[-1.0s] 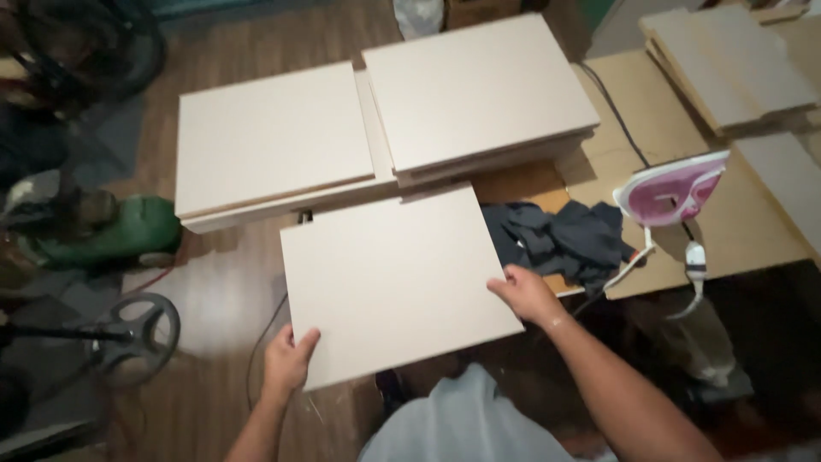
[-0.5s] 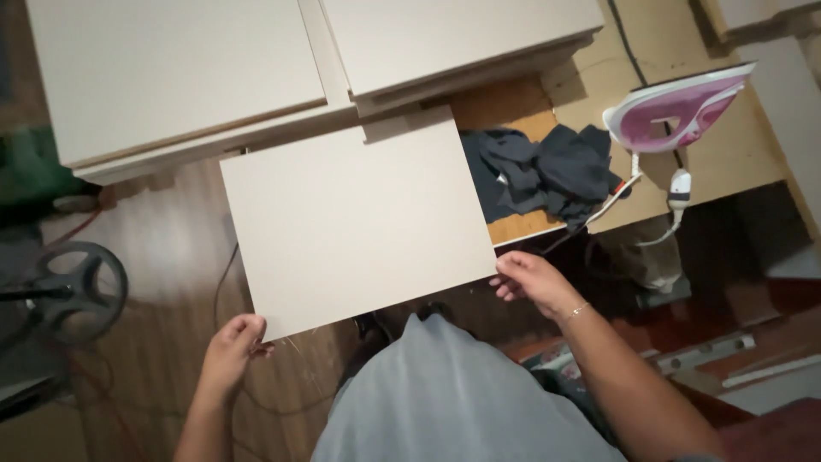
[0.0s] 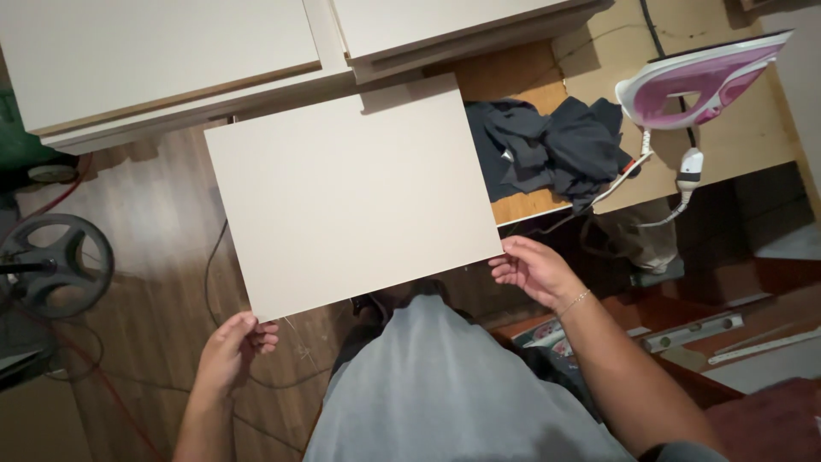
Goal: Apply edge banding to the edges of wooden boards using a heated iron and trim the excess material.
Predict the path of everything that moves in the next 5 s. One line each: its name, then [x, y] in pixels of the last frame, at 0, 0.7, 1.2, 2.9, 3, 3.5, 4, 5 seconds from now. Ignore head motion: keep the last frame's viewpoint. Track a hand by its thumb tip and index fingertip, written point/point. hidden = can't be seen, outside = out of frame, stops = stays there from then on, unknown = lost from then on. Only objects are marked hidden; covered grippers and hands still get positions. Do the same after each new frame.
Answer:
white iron plug with cord: [686, 191] [686, 191] hidden [699, 192] [699, 192] [714, 193] [712, 216] outside
extension cord socket with black cable: [690, 167] [690, 167] [690, 167] [690, 167] [697, 168] [700, 172] [680, 194] [714, 164]
left hand: [253, 318]/[261, 322] [252, 321]/[267, 321] [253, 321]/[266, 318] [328, 231]/[319, 237] [348, 225]/[339, 228] [696, 211]/[663, 197] [697, 190]/[678, 200] [686, 229]/[672, 231]
right hand: [504, 245]/[497, 251] [506, 250]/[498, 252] [507, 251]/[500, 248] [671, 194]/[706, 189] [672, 185]/[698, 188] [703, 195]/[676, 208] [693, 223]/[674, 232] outside

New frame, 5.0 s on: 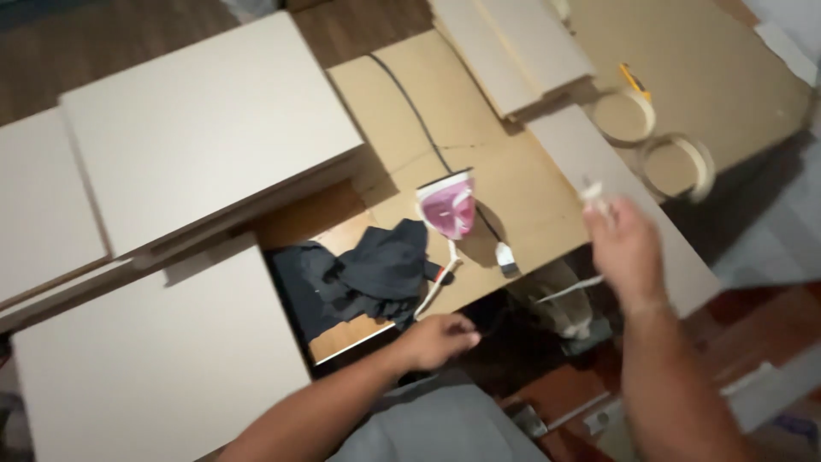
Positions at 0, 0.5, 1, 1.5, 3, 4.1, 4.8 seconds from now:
white iron plug with cord: [593, 195] [464, 139] [450, 126] stops
dark gray cloth: [359, 273] [359, 273] [359, 273] [360, 272] [315, 266] stops
red and black utility knife: [440, 272] [440, 272] [440, 272] [422, 267] [464, 337] outside outside
small white block: hidden hidden hidden [382, 312] [385, 306] outside outside
left hand: [476, 339]/[472, 340] [328, 412]/[342, 396] [355, 374]/[350, 349] [337, 264]/[331, 248] [383, 313]/[382, 285] outside outside
right hand: [590, 209]/[606, 232] [480, 131]/[488, 135] [494, 173]/[488, 152] [450, 291]/[447, 281] [454, 323]/[442, 307] outside outside

